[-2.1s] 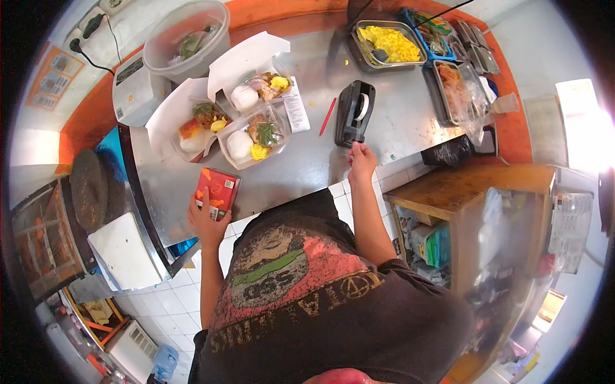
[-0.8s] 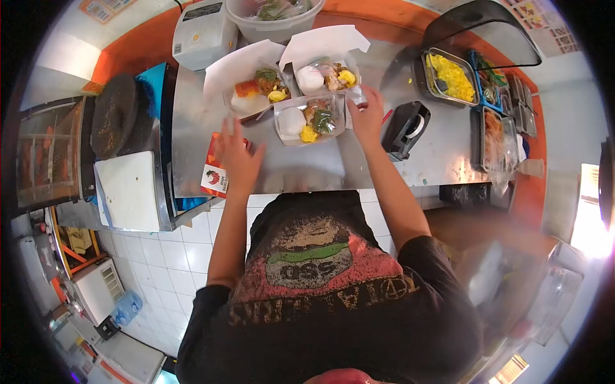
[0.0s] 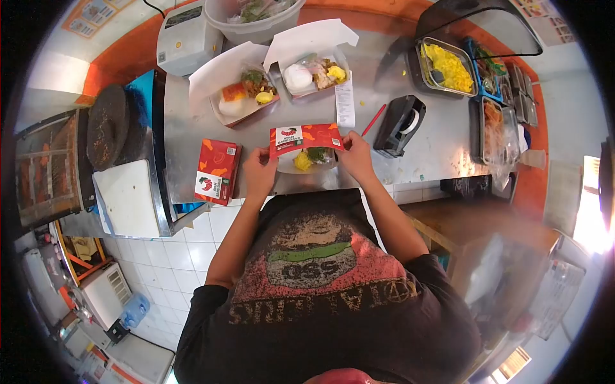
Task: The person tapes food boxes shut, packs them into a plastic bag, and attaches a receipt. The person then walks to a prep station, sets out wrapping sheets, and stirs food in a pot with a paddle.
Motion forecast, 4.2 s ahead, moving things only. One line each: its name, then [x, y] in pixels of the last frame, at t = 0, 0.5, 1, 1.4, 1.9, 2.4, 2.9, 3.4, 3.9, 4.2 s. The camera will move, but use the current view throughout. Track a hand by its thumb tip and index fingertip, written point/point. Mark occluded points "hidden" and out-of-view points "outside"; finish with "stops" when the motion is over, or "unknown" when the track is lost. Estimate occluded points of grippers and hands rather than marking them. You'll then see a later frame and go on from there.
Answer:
red cardboard food box: [307, 152] [307, 150] [307, 152] [306, 152] [311, 152] [315, 148] [315, 147] [307, 143] [209, 161] [205, 164]
left hand: [277, 155]/[272, 152] [282, 163]/[273, 154] [288, 177]/[282, 151] [286, 180]/[282, 163] [313, 170]/[314, 140] [313, 172]/[317, 138] [311, 170]/[315, 139] [311, 170]/[297, 129] [229, 177]/[191, 156] [213, 169]/[185, 153]
right hand: [333, 147]/[345, 146] [331, 151]/[340, 143] [330, 174]/[332, 144] [333, 172]/[332, 147] [333, 169]/[331, 154] [405, 138]/[408, 141] [391, 156]/[390, 156] [320, 162]/[324, 154] [299, 160]/[308, 153] [312, 131]/[316, 121]

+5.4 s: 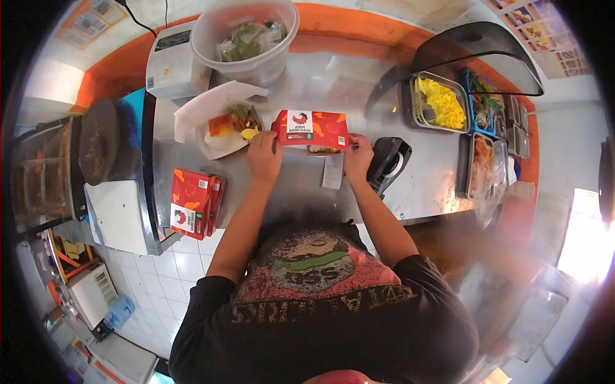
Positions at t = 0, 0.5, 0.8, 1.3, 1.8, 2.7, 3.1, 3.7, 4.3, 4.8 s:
red cardboard food box: [311, 133] [309, 142] [309, 141] [309, 146] [308, 145] [316, 143] [316, 144] [319, 146] [290, 153] [288, 157]
white paper receipt: [332, 172] [332, 172] [332, 172] [332, 172] [332, 172] [332, 172] [332, 172] [334, 144] [334, 122] [337, 126]
left hand: [278, 140]/[271, 135] [280, 146]/[273, 147] [283, 150]/[276, 139] [289, 170]/[285, 142] [290, 172]/[287, 155] [310, 167]/[319, 137] [310, 167]/[320, 135] [313, 175]/[308, 134] [285, 166]/[261, 131] [188, 147]/[185, 148]
right hand: [348, 140]/[351, 139] [338, 146]/[348, 145] [334, 149]/[341, 139] [330, 171]/[336, 137] [334, 169]/[332, 146] [390, 185]/[397, 185] [375, 199]/[374, 200] [328, 172]/[334, 170] [308, 132]/[316, 126] [254, 114]/[256, 105]

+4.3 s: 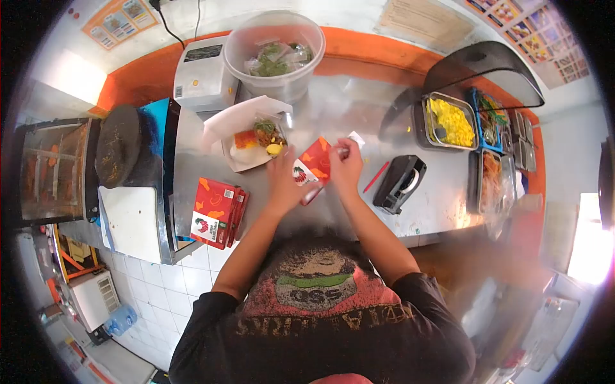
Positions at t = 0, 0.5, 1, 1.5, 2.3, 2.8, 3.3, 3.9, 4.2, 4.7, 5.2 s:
red cardboard food box: [313, 168] [312, 172] [312, 172] [312, 172] [312, 172] [312, 172] [312, 172] [315, 168] [325, 184] stops
red cardboard food box: [253, 138] [255, 143] [254, 144] [253, 140] [254, 140] [253, 140] [253, 139] [260, 136] [264, 134] [268, 141] [326, 181]
left hand: [311, 179]/[290, 144] [215, 157]/[211, 158] [225, 152]/[223, 152] [223, 151]/[223, 143] [229, 161]/[231, 141] [228, 162]/[234, 151] [228, 166]/[232, 156] [254, 156]/[266, 127] [256, 154]/[271, 124] [263, 161]/[278, 121] [317, 207]/[321, 164]
right hand: [334, 148]/[341, 142] [281, 129]/[283, 121] [277, 135]/[283, 132] [278, 144]/[282, 138] [273, 158]/[273, 130] [280, 156]/[272, 136] [280, 156]/[274, 137] [308, 162]/[309, 149] [404, 203]/[417, 204] [396, 215]/[398, 216] [358, 214]/[360, 208]

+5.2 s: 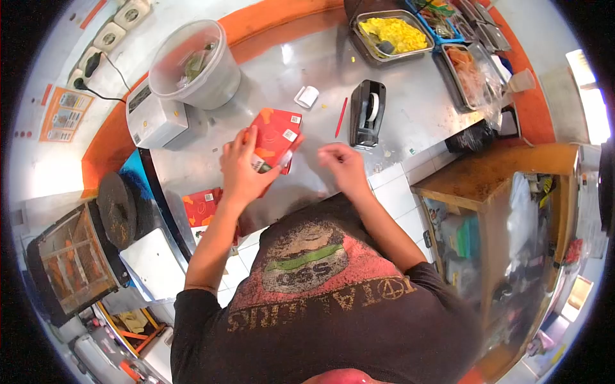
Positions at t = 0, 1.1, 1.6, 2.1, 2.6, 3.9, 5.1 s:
red cardboard food box: [229, 215] [229, 215] [215, 233] hidden hidden hidden hidden
red cardboard food box: [203, 211] [203, 211] [212, 220] [222, 219] [295, 239] [518, 213] [518, 213]
red cardboard food box: [286, 161] [278, 176] [253, 215] hidden hidden hidden hidden
red cardboard food box: [273, 140] [268, 150] [246, 203] [261, 201] [351, 226] [511, 231] [511, 231]
clear plastic bag: hidden hidden hidden hidden [539, 228] [537, 233] [527, 248]
left hand: [276, 168]/[256, 126] [266, 162]/[270, 158] [208, 233]/[211, 227] [220, 237]/[219, 229] [287, 259]/[288, 245] [530, 207]/[533, 192] [506, 244]/[510, 237]
right hand: [320, 156]/[322, 150] [274, 154]/[276, 142] [256, 209]/[256, 183] [269, 210]/[272, 175] [362, 237]/[363, 197] [520, 240]/[521, 240] [522, 250]/[519, 251]

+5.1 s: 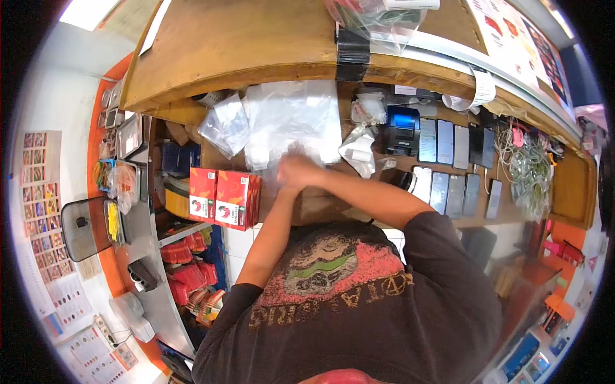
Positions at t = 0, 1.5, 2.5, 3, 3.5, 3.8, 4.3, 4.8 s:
clear plastic bag: [296, 154] [356, 211] [323, 260] [324, 269] [329, 259] [324, 255] [326, 259] [310, 267]
left hand: [305, 165]/[300, 153] [260, 198]/[259, 195] [305, 213]/[307, 206] [310, 210]/[312, 208] [313, 207]/[314, 201] [307, 204]/[306, 201] [311, 219]/[310, 213] [311, 223]/[312, 218]
right hand: [282, 177]/[288, 176] [428, 173]/[429, 172] [335, 209]/[336, 202] [325, 219]/[328, 213] [333, 199]/[335, 198] [330, 207]/[330, 206] [338, 201]/[335, 198] [325, 228]/[326, 222]

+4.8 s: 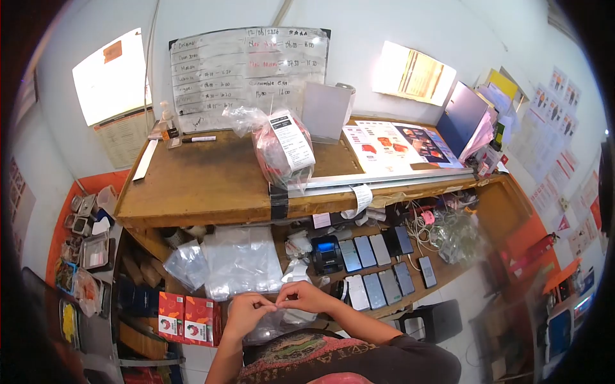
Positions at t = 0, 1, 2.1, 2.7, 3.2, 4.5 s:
clear plastic bag: [277, 322] [272, 316] [275, 320] [280, 319] [285, 304] [304, 297]
left hand: [271, 309]/[271, 306] [261, 295]/[261, 292] [268, 297]/[268, 296] [274, 303]/[274, 301] [273, 296]/[272, 296] [281, 318]/[276, 316]
right hand: [281, 307]/[281, 305] [274, 299]/[273, 299] [275, 299]/[275, 299] [283, 303]/[283, 302] [295, 286]/[295, 282] [317, 289]/[324, 283]

